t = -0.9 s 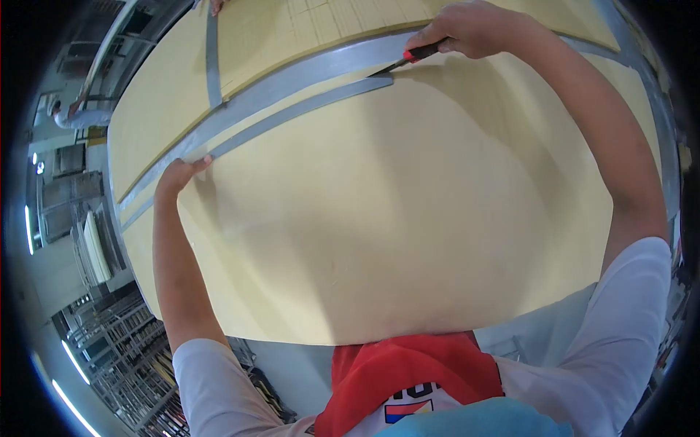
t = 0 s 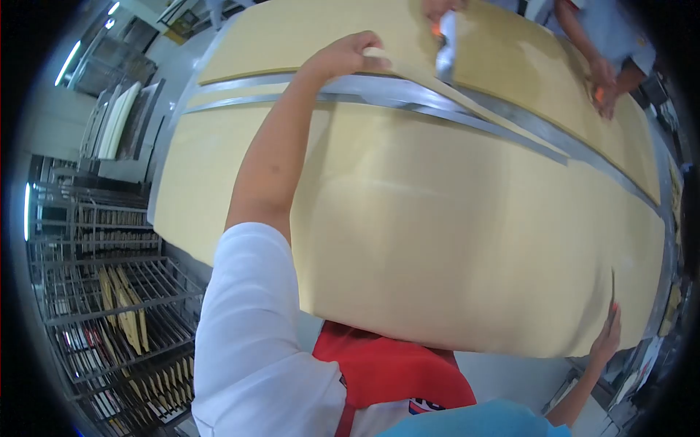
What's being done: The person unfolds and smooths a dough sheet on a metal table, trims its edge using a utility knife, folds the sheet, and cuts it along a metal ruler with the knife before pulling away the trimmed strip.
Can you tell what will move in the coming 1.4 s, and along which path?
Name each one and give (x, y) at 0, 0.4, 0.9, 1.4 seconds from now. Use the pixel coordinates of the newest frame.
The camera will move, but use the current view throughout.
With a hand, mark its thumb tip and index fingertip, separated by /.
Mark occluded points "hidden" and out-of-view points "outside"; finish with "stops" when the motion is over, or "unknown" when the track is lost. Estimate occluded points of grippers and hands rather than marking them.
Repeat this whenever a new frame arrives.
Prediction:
red and black utility knife: (611, 308) (538, 347) (508, 386) (484, 423)
long thin dough strip: (383, 62) (223, 86) (251, 87) (229, 78)
left hand: (388, 60)/(377, 56) (188, 78)/(192, 65) (261, 93)/(250, 84) (225, 63)/(222, 67)
right hand: (610, 322)/(619, 307) (534, 367)/(549, 349) (496, 408)/(515, 388) outside/(483, 428)

